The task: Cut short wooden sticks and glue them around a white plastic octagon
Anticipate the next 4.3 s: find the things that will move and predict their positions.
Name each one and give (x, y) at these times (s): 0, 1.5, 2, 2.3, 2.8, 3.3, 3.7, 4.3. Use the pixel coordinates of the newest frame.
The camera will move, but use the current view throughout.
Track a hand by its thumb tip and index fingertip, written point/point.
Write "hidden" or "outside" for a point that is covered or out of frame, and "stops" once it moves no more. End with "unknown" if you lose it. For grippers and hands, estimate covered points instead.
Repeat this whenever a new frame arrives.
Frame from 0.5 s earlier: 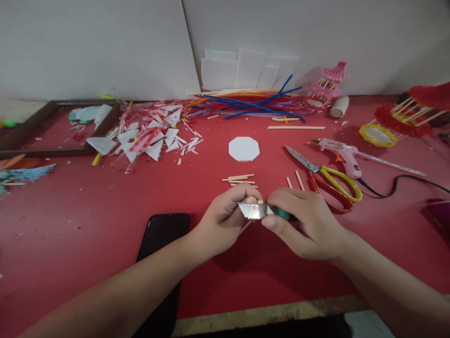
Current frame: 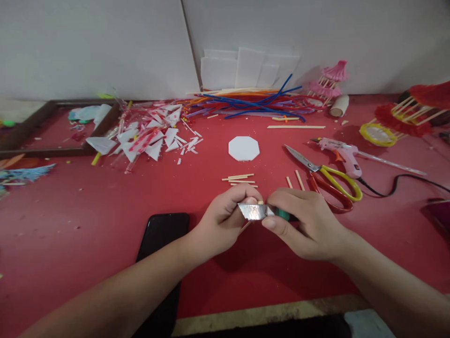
green and black utility knife: (282, 214) (320, 176) (290, 217) stops
short wooden stick: (260, 203) (250, 193) (241, 186) (239, 187) (242, 189) (245, 187) (252, 190) (255, 203)
short wooden stick: (245, 226) (245, 226) (245, 226) (245, 226) (245, 226) (258, 205) (256, 203) (256, 209)
left hand: (262, 199)/(259, 213) (252, 192)/(256, 208) (241, 174)/(235, 178) (240, 174)/(235, 178) (244, 176)/(239, 178) (250, 183)/(241, 178) (259, 191)/(248, 179) (262, 197)/(251, 182)
right hand: (262, 221)/(281, 222) (304, 168)/(309, 180) (276, 201)/(281, 197) (235, 246)/(266, 210) (243, 223)/(260, 214) (267, 204)/(264, 211) (263, 198)/(261, 199) (260, 234)/(254, 186)

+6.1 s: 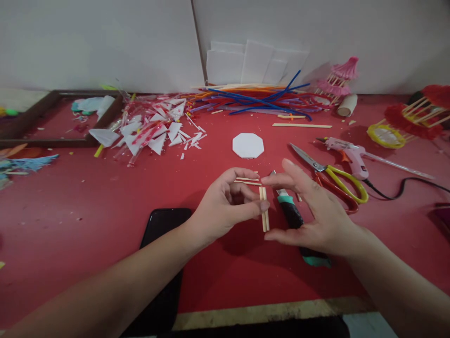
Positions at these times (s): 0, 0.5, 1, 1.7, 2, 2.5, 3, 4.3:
short wooden stick: (263, 209) (265, 209) (258, 197) (266, 204) (301, 176) stops
short wooden stick: (266, 209) (268, 209) (285, 181) (271, 202) (297, 177) (284, 181) (266, 197) (269, 208)
short wooden stick: hidden hidden hidden hidden (249, 184) (250, 194) (261, 196) (265, 208)
left hand: (271, 207)/(257, 181) (273, 206)/(257, 183) (269, 196)/(253, 185) (276, 202)/(262, 183) (245, 179)/(244, 175) (242, 193)/(248, 196) (275, 191)/(266, 199) (276, 210)/(266, 210)
right hand: (267, 234)/(284, 158) (267, 230)/(283, 156) (283, 203)/(308, 137) (271, 223)/(271, 170) (297, 191)/(294, 152) (283, 194)/(279, 166) (261, 220)/(268, 169) (269, 234)/(296, 159)

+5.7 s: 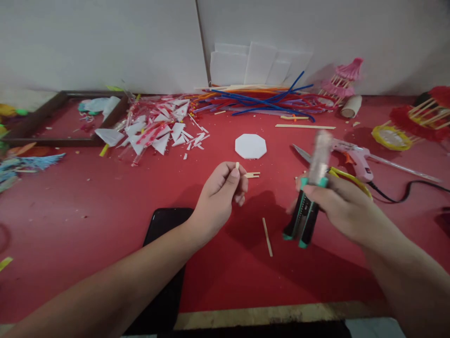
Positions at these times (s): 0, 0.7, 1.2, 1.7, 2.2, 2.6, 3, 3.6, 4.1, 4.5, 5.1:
green and black utility knife: (310, 197) (351, 178) (304, 202) (289, 207) (290, 208) (288, 207) (291, 208) (292, 214) (342, 161) (288, 199) (288, 203)
short wooden stick: (237, 171) (250, 180) (256, 190) (264, 196) (264, 196) (263, 196) (264, 196) (264, 203) (260, 212) hidden hidden
left hand: (238, 169)/(243, 178) (249, 179)/(255, 190) (260, 189)/(260, 201) (256, 203)/(266, 208) (259, 203)/(265, 206) (261, 205)/(264, 203) (261, 205)/(262, 204) (262, 211)/(265, 212) (264, 205)/(258, 213) (268, 194)/(259, 198) (268, 199)/(261, 201)
right hand: (297, 185)/(306, 196) (367, 135)/(321, 149) (291, 211)/(282, 196) (274, 213)/(275, 203) (275, 214)/(274, 203) (273, 214)/(274, 203) (275, 215)/(275, 204) (276, 221)/(277, 209) (311, 164)/(309, 164) (272, 205)/(270, 196) (273, 211)/(273, 201)

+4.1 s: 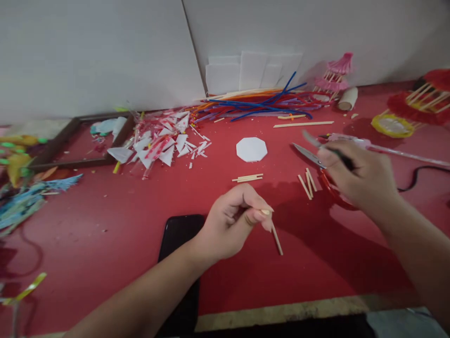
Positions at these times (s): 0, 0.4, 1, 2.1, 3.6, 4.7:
green and black utility knife: (340, 158) (290, 198) (290, 202) (294, 199) (296, 205) (294, 202)
short wooden stick: (264, 212) hidden hidden hidden hidden (267, 192)
left hand: (267, 205)/(262, 213) (271, 195)/(262, 199) (271, 200)/(265, 202) (270, 195)/(262, 198) (279, 213)/(271, 221) (269, 197)/(265, 198)
right hand: (310, 163)/(309, 163) (275, 205)/(273, 196) (276, 210)/(276, 201) (280, 204)/(277, 199) (284, 204)/(282, 196) (280, 208)/(279, 203)

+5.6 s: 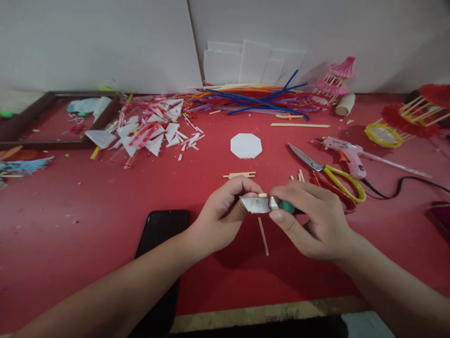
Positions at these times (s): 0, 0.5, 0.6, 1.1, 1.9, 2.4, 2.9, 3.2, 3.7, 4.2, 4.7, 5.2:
green and black utility knife: (288, 207) (288, 207) (288, 207) (288, 213) (289, 201) (287, 207) (312, 179) (306, 181) (303, 183) (302, 204) (286, 203) (282, 206)
short wooden stick: (262, 195) (260, 194) (260, 195) (260, 204) (256, 190) (258, 197) (252, 185) (251, 188) (248, 197) (271, 195) (266, 196) (261, 197)
left hand: (267, 200)/(259, 202) (265, 200)/(260, 202) (266, 199)/(260, 202) (266, 201)/(259, 214) (263, 194)/(256, 198) (260, 198)/(256, 203) (256, 184)/(255, 181) (258, 189)/(263, 179) (257, 184)/(251, 180) (266, 201)/(258, 192) (259, 193)/(260, 203) (259, 206)/(263, 211)
right hand: (271, 212)/(270, 206) (273, 212)/(271, 206) (272, 211)/(272, 207) (273, 221)/(273, 212) (273, 207)/(271, 202) (270, 214)/(270, 210) (298, 176)/(293, 180) (293, 177)/(289, 181) (287, 184)/(287, 182) (281, 201)/(279, 202) (272, 208)/(272, 197) (266, 214)/(268, 204)

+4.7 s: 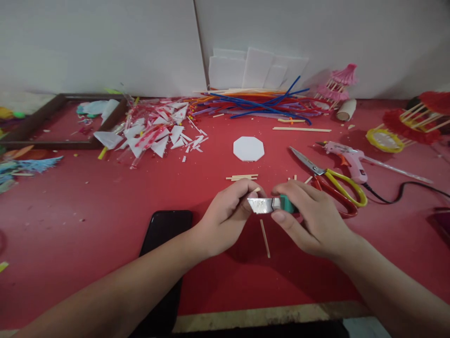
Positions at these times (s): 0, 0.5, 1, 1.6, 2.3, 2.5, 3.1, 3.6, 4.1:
green and black utility knife: (288, 205) (284, 208) (287, 214) (290, 207) (291, 210) (299, 193) (290, 208) (289, 211) (290, 214)
short wooden stick: (269, 198) (264, 199) (265, 204) (259, 195) (263, 200) (270, 220) (262, 199) (263, 201) (266, 204)
left hand: (262, 194)/(262, 205) (261, 207)/(266, 213) (254, 210)/(265, 219) (261, 200)/(268, 201) (259, 206)/(268, 206) (269, 211)/(273, 226) (253, 207)/(265, 210) (258, 214)/(266, 219) (263, 216)/(268, 222)
right hand: (274, 210)/(274, 199) (269, 216)/(270, 206) (268, 223)/(275, 218) (274, 213)/(275, 208) (272, 218)/(276, 212) (284, 193)/(285, 195) (274, 214)/(277, 210) (272, 217)/(277, 213) (273, 221)/(276, 214)

